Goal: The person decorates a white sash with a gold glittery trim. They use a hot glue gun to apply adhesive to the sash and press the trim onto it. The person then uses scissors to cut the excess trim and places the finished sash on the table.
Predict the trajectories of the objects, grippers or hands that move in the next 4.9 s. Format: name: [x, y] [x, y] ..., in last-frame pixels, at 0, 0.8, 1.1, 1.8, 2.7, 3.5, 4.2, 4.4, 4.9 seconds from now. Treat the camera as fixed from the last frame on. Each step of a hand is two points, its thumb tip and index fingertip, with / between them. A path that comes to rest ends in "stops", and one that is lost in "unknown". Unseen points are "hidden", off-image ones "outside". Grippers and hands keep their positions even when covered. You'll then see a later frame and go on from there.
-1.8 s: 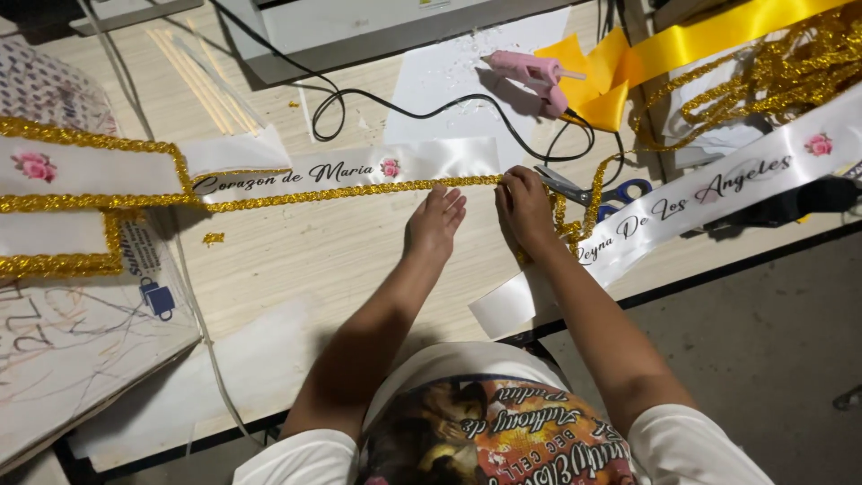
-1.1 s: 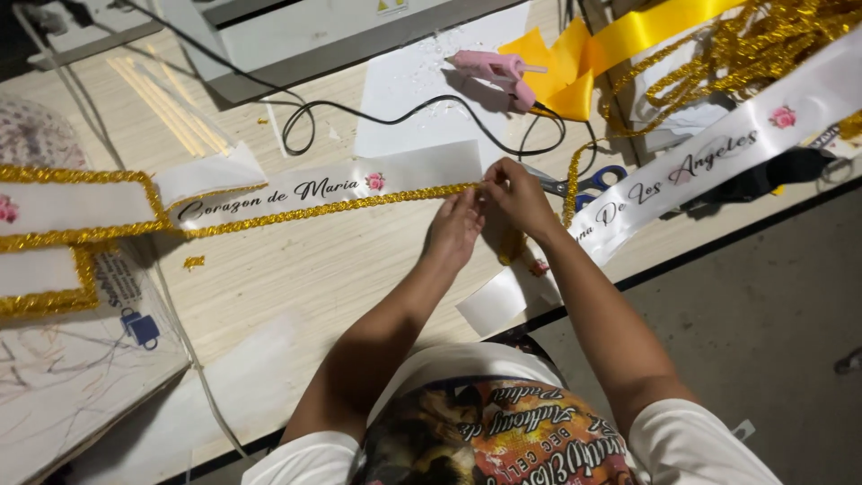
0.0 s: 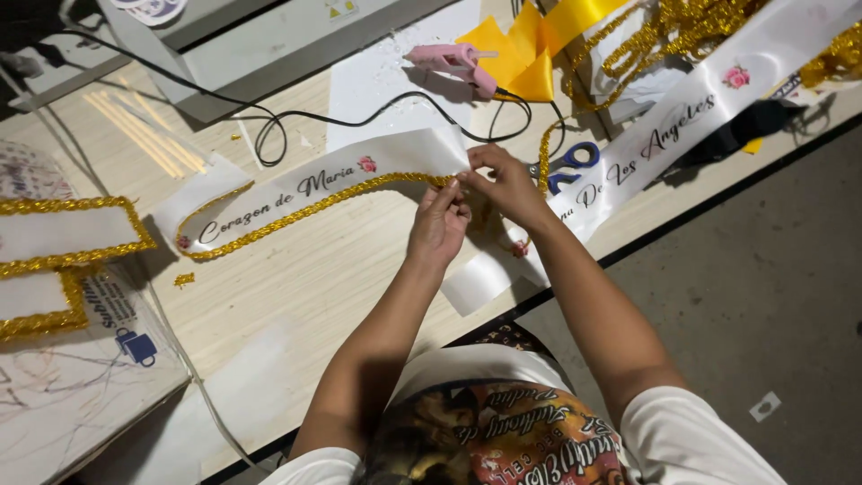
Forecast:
white "Corazon de Maria" sash: [285, 199] [292, 204] [291, 204] [264, 187] [280, 224] [287, 201] [268, 217] stops
gold glittery trim strand: [492, 216] [500, 213] [500, 212] [501, 205] [528, 206] [499, 187] [485, 178] [491, 186] [490, 196]
blue-handled scissors: [555, 168] [555, 168] [555, 168] [555, 168] [555, 168] [554, 168] [595, 169] [612, 194] [591, 202]
left hand: [452, 182]/[448, 177] [410, 180]/[419, 184] [406, 183]/[413, 188] [258, 203]/[276, 190] [401, 170]/[404, 176] [398, 155]/[403, 153] [381, 157]/[386, 154] [384, 159]/[389, 154] [362, 147]/[372, 144]
right hand: [462, 177]/[466, 169] [491, 168]/[497, 172] [489, 172]/[496, 177] [487, 156]/[497, 156] [440, 176]/[443, 170] [588, 160]/[582, 146] [615, 128]/[620, 123] [635, 106]/[636, 104] [580, 136]/[590, 134]

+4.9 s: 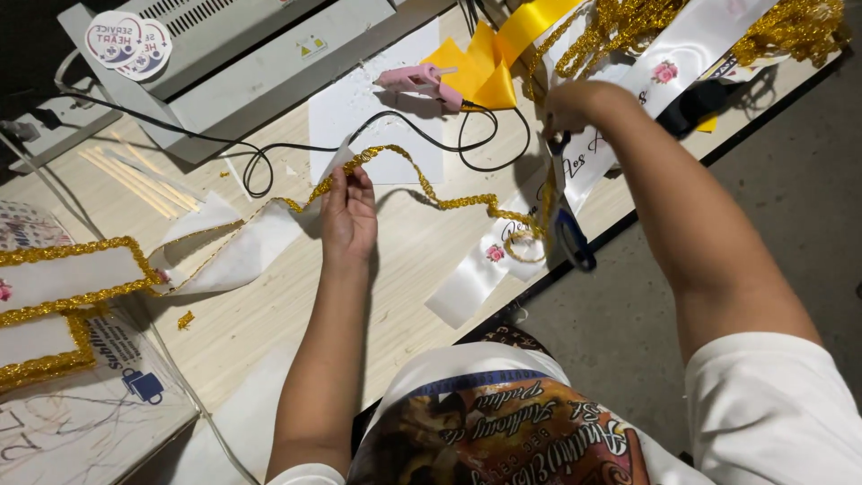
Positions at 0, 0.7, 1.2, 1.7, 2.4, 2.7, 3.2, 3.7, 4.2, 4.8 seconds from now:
white "Corazon de Maria" sash: [248, 248] [255, 249] [277, 237] [284, 240] [288, 239] [280, 240] [278, 251] [276, 256] [275, 257] [273, 265]
gold glittery trim strand: [465, 202] [471, 207] [464, 227] [463, 226] [456, 210] [450, 204] [470, 192] [458, 211] [424, 161] [430, 180]
blue-handled scissors: [560, 195] [542, 206] [500, 227] [507, 222] [524, 249] [531, 239] [442, 242] [449, 166] [387, 229] [420, 237]
left hand: [336, 171]/[346, 167] [376, 176]/[385, 172] [438, 176]/[448, 186] [428, 167]/[441, 186] [430, 166]/[442, 180] [425, 170]/[433, 182] [422, 183]/[451, 193] [397, 180]/[415, 179] [376, 172]/[389, 168] [383, 172]/[397, 173]
right hand: [546, 136]/[555, 134] [541, 148]/[559, 149] [486, 162]/[490, 169] [503, 181]/[495, 156] [536, 212]/[538, 197] [573, 176]/[568, 169] [455, 151]/[458, 141] [541, 95]/[537, 99] [450, 210]/[444, 201] [465, 259]/[438, 220]

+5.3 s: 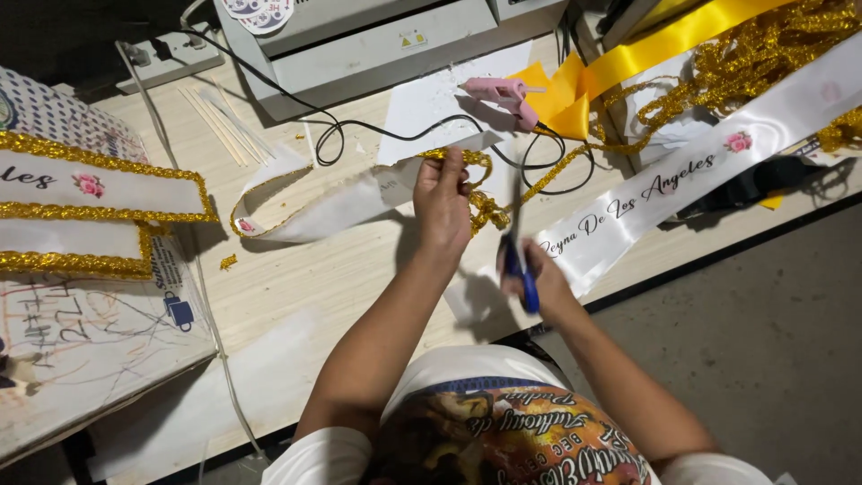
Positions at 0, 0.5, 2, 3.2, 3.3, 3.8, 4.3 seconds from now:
white "Corazon de Maria" sash: [323, 216] [332, 214] [338, 240] stops
blue-handled scissors: [515, 232] [555, 138] [493, 209] [492, 201] [491, 201] [493, 202] [485, 195]
left hand: [452, 151]/[450, 161] [482, 172]/[482, 164] [464, 144]/[468, 119] [470, 153]/[475, 141] [470, 154]/[475, 142] [474, 159]/[484, 156] [472, 156]/[480, 154]
right hand: [497, 294]/[498, 256] [506, 166]/[527, 158] [513, 272]/[487, 246] [512, 260]/[487, 237] [511, 259]/[488, 239] [518, 260]/[492, 243] [513, 248]/[485, 232]

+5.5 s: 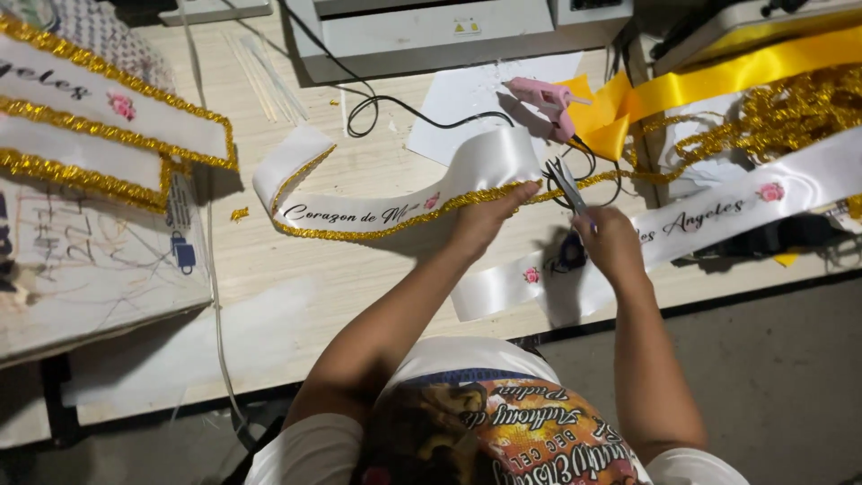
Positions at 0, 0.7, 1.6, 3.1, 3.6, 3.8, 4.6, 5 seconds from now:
white "Corazon de Maria" sash: [370, 216] [356, 207] [385, 140] [424, 189] [395, 197] [394, 200] [439, 202] [443, 190]
blue-handled scissors: [576, 205] [562, 236] stops
left hand: [535, 189]/[529, 185] [440, 173]/[453, 171] [279, 153]/[296, 146] [328, 205]/[329, 211] [288, 199]/[295, 200] [268, 199]/[272, 202] [294, 194]/[293, 194] [339, 175]/[337, 165]
right hand: [576, 229]/[595, 227] [529, 171]/[531, 179] [648, 154]/[648, 164] [540, 118]/[533, 124] [546, 145]/[546, 153] [566, 157]/[568, 162] [625, 172]/[626, 176] [610, 170]/[614, 168]

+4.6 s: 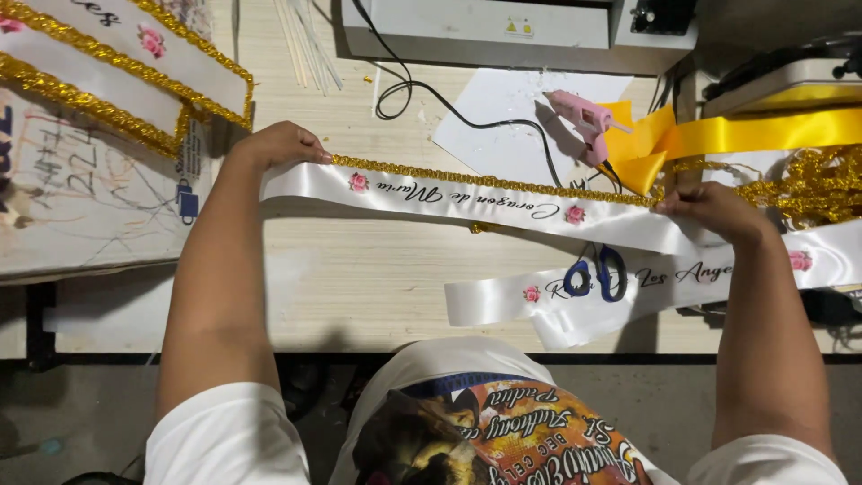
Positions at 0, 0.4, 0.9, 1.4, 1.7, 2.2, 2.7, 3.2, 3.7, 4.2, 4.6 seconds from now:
gold glittery trim strand: [481, 228] [481, 228] [512, 227] [540, 227] [493, 229] [513, 254] [526, 260] [504, 243] [487, 247] [427, 226] [400, 251]
left hand: [327, 161]/[324, 161] [376, 151]/[376, 140] [534, 218]/[546, 205] [519, 227]/[527, 219] [442, 234]/[449, 225] [512, 324]/[519, 311] [524, 299]/[529, 292] [387, 245]/[392, 246] [348, 232]/[347, 231] [394, 243]/[386, 235] [368, 247]/[370, 232]
right hand: [662, 208]/[661, 212] [647, 203]/[649, 202] [646, 196]/[647, 192] [656, 200]/[656, 194] [666, 190]/[670, 184] [651, 181]/[649, 180] [544, 239]/[533, 222] [629, 237]/[625, 245] [652, 252]/[665, 266] [473, 260]/[469, 219] [459, 217]/[457, 224]

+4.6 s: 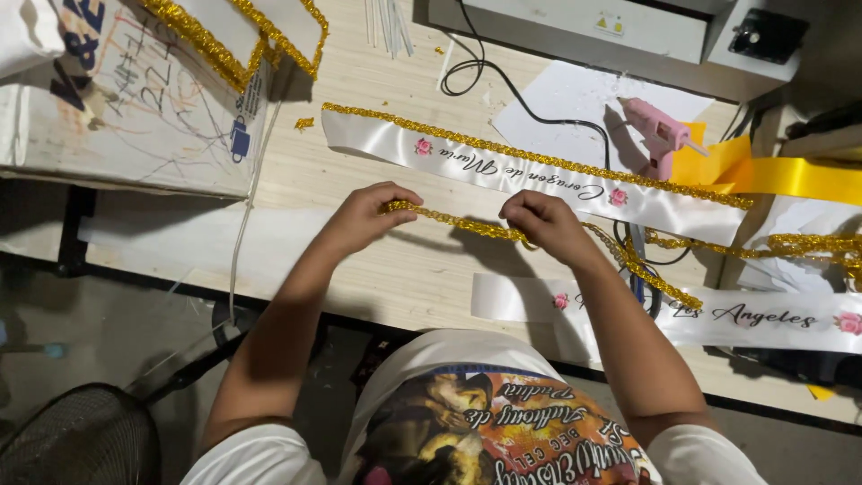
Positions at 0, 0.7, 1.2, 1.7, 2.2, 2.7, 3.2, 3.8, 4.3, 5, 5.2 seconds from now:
gold glittery trim strand: [492, 230] [523, 217] [524, 225] [509, 204] [517, 205] [522, 250] [513, 258] [514, 251] [514, 232] stops
pink hot glue gun: [657, 128] [657, 128] [657, 128] [657, 128] [657, 128] [657, 128] [657, 123] [803, 72] [847, 44] [468, 139] [484, 131]
left hand: [415, 219]/[419, 204] [389, 204]/[391, 203] [411, 199]/[410, 195] [370, 168]/[376, 159] [387, 179]/[393, 162] [395, 187]/[412, 171] [372, 208]/[384, 191] [377, 209]/[386, 189] [387, 233]/[390, 202] [371, 138]/[364, 114] [371, 142]/[361, 117]
right hand: [511, 208]/[506, 215] [561, 214]/[559, 217] [567, 239]/[567, 242] [594, 238]/[594, 237] [613, 234]/[626, 234] [680, 207]/[697, 210] [654, 144]/[663, 143] [758, 105]/[775, 96] [754, 83]/[770, 56] [477, 162]/[472, 153] [495, 153]/[489, 146]

